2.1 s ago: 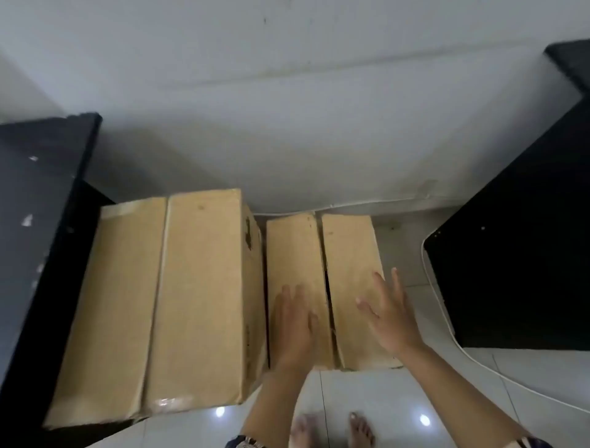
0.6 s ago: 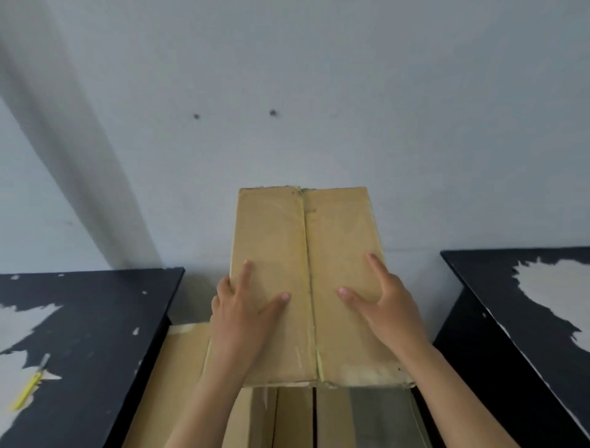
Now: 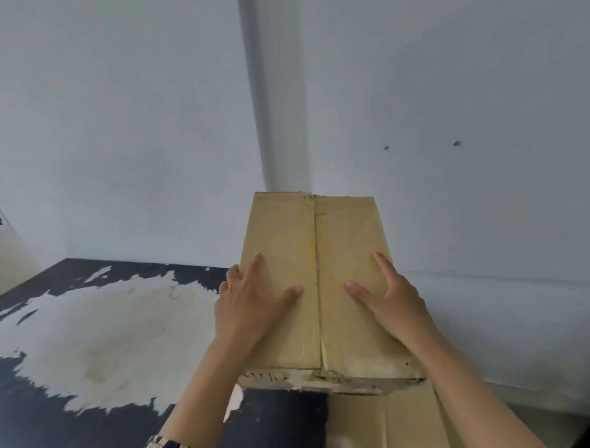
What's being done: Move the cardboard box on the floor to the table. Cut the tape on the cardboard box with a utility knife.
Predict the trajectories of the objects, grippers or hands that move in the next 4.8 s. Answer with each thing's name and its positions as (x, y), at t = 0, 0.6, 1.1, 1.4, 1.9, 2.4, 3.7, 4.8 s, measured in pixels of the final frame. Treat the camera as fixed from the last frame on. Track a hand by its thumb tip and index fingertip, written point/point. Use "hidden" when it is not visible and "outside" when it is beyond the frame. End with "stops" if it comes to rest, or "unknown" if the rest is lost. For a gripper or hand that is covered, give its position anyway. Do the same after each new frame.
brown PICO cardboard box: (319, 291) (194, 304) (157, 311) (154, 312) (126, 299) (132, 300) (148, 318) (160, 323)
yellow utility knife: (249, 357) (249, 357) (249, 357) (249, 357) (249, 357) (249, 357) hidden (246, 292)
left hand: (300, 280)/(259, 248) (165, 289)/(147, 270) (163, 316)/(174, 288) (170, 318)/(184, 297) (110, 270)/(129, 263) (100, 262)/(127, 281) (111, 285)/(122, 290) (150, 295)/(160, 284)
right hand: (344, 278)/(374, 246) (202, 284)/(243, 264) (184, 305)/(214, 301) (199, 303)/(208, 312) (152, 275)/(176, 267) (148, 270)/(159, 267) (152, 306)/(192, 289) (244, 290)/(251, 286)

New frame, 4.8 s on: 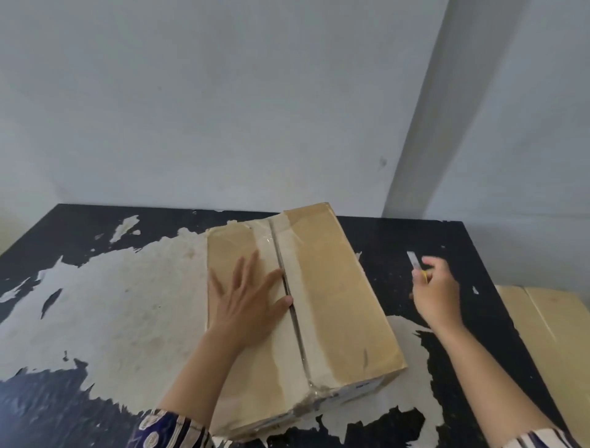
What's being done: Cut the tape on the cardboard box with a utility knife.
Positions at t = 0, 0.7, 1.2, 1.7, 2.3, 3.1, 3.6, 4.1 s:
brown PICO cardboard box: (295, 319) (286, 306) (289, 305) (290, 305) (298, 308) (285, 316) (285, 322) (284, 322)
yellow utility knife: (420, 271) (281, 229) (267, 224) (265, 224) (278, 242) (308, 335) (317, 383) (319, 400)
left hand: (295, 291)/(283, 263) (254, 231)/(257, 218) (247, 226)/(251, 212) (244, 224)/(250, 214) (243, 223)/(249, 215) (268, 263)/(275, 244) (287, 298)/(289, 269) (286, 298)/(289, 270)
right hand: (416, 267)/(418, 259) (278, 223)/(277, 218) (276, 227)/(268, 233) (279, 227)/(268, 230) (286, 242)/(280, 243) (300, 331)/(297, 323) (315, 389)/(309, 371) (322, 410)/(313, 380)

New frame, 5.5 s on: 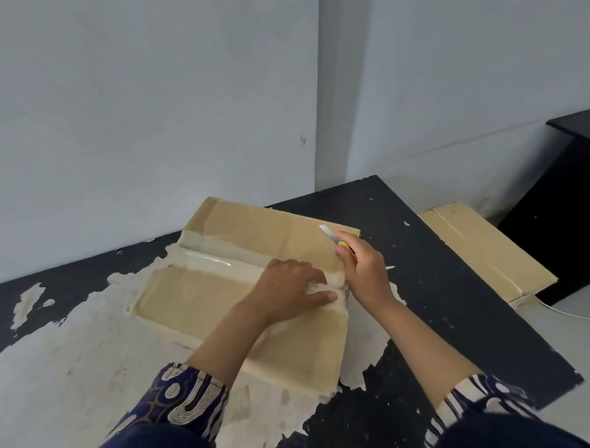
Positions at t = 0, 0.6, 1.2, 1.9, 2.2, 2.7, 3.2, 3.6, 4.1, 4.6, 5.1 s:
brown PICO cardboard box: (254, 294) (257, 281) (256, 280) (261, 275) (257, 278) (255, 277) (259, 274) (258, 275) (261, 282) (267, 297) (266, 293)
yellow utility knife: (341, 244) (360, 259) (354, 256) (364, 270) (386, 250) (354, 241) (349, 245) (347, 245) (366, 219) (309, 207) (354, 241)
left hand: (334, 288)/(324, 280) (331, 249)/(331, 247) (326, 245)/(328, 245) (331, 242)/(336, 244) (319, 251)/(320, 240) (326, 240)/(291, 233) (324, 241)/(292, 214) (325, 239)/(294, 216) (329, 256)/(302, 226) (279, 266)/(242, 250) (268, 235)/(241, 214)
right hand: (339, 244)/(331, 229) (365, 257)/(352, 241) (360, 252)/(345, 239) (362, 272)/(344, 270) (394, 248)/(378, 237) (363, 238)/(351, 229) (358, 240)/(346, 231) (355, 241)/(341, 232) (374, 218)/(363, 207) (313, 202)/(301, 199) (359, 240)/(344, 233)

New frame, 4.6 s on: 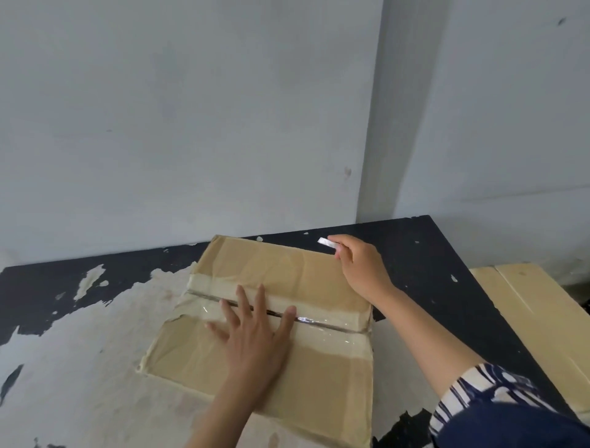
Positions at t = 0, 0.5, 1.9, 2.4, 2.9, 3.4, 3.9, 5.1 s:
brown PICO cardboard box: (272, 333) (271, 329) (256, 353) (228, 346) stops
yellow utility knife: (335, 246) (374, 295) (381, 287) (357, 318) (335, 302) (332, 304) (337, 313) (329, 300)
left hand: (289, 303)/(258, 278) (287, 268)/(267, 241) (338, 295)/(317, 283) (306, 301)/(304, 286) (308, 307)/(313, 295) (319, 308)/(317, 304) (312, 299)/(314, 300) (295, 286)/(275, 294)
right hand: (339, 242)/(328, 235) (379, 295)/(365, 283) (386, 288)/(378, 274) (360, 318)/(355, 307) (341, 301)/(327, 288) (342, 305)/(326, 293) (342, 313)/(323, 305) (339, 295)/(325, 286)

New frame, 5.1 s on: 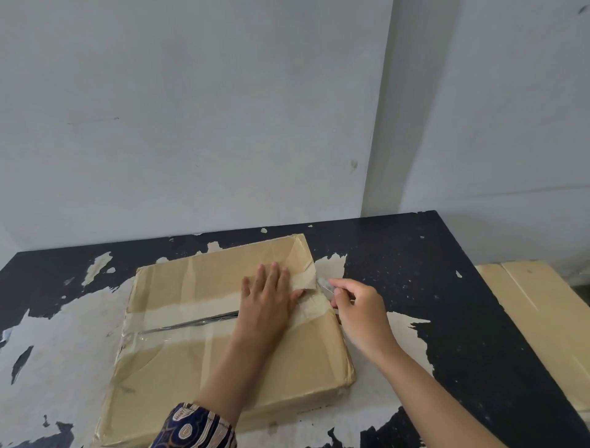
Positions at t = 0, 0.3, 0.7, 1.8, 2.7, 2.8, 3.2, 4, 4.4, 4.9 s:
yellow utility knife: (331, 291) (329, 291) (330, 294) (330, 298) (330, 294) (330, 294) (338, 291) (322, 302) (355, 290) (307, 267)
left hand: (297, 277)/(278, 284) (297, 277)/(278, 283) (299, 278)/(279, 283) (299, 277)/(280, 283) (298, 276)/(282, 283) (298, 277)/(282, 283) (296, 276)/(282, 283) (295, 283)/(284, 288) (288, 310)/(257, 282) (285, 319)/(261, 297)
right hand: (341, 286)/(327, 277) (340, 287)/(324, 279) (341, 293)/(323, 284) (339, 293)/(323, 280) (343, 288)/(328, 277) (341, 288)/(325, 278) (351, 286)/(335, 276) (335, 298)/(316, 291) (365, 289)/(354, 273) (319, 264)/(304, 257)

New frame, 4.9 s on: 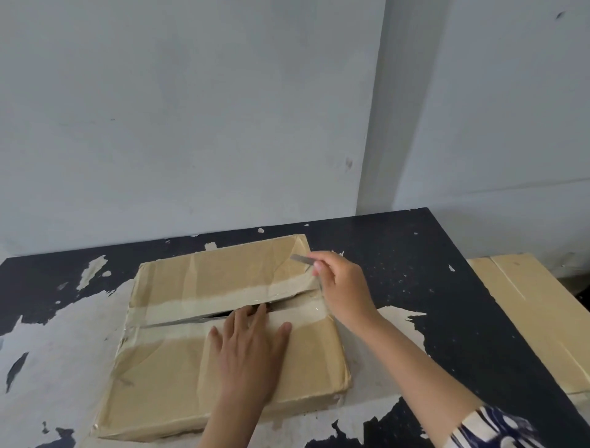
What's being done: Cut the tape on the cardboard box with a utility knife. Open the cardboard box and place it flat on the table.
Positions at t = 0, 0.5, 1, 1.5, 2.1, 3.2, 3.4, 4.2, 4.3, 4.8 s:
brown PICO cardboard box: (226, 334) (225, 328) (228, 324) (225, 316) (224, 319) (236, 331) (223, 346) (185, 338) (176, 338) (178, 346)
yellow utility knife: (311, 261) (303, 276) (370, 303) (411, 344) hidden (423, 365) stops
left hand: (289, 314)/(264, 295) (290, 318)/(256, 280) (267, 308)/(259, 276) (269, 314)/(261, 309) (263, 326)/(258, 320) (222, 303)/(186, 275) (87, 313)/(77, 273) (153, 318)/(149, 256) (151, 317)/(154, 262) (116, 236)/(106, 192)
right hand: (320, 259)/(306, 253) (313, 276)/(297, 269) (376, 304)/(368, 294) (416, 336)/(415, 337) (386, 297)/(382, 295) (354, 263)/(335, 235) (282, 292)/(291, 261) (196, 289)/(228, 292) (200, 287)/(235, 310) (208, 407)/(230, 354)

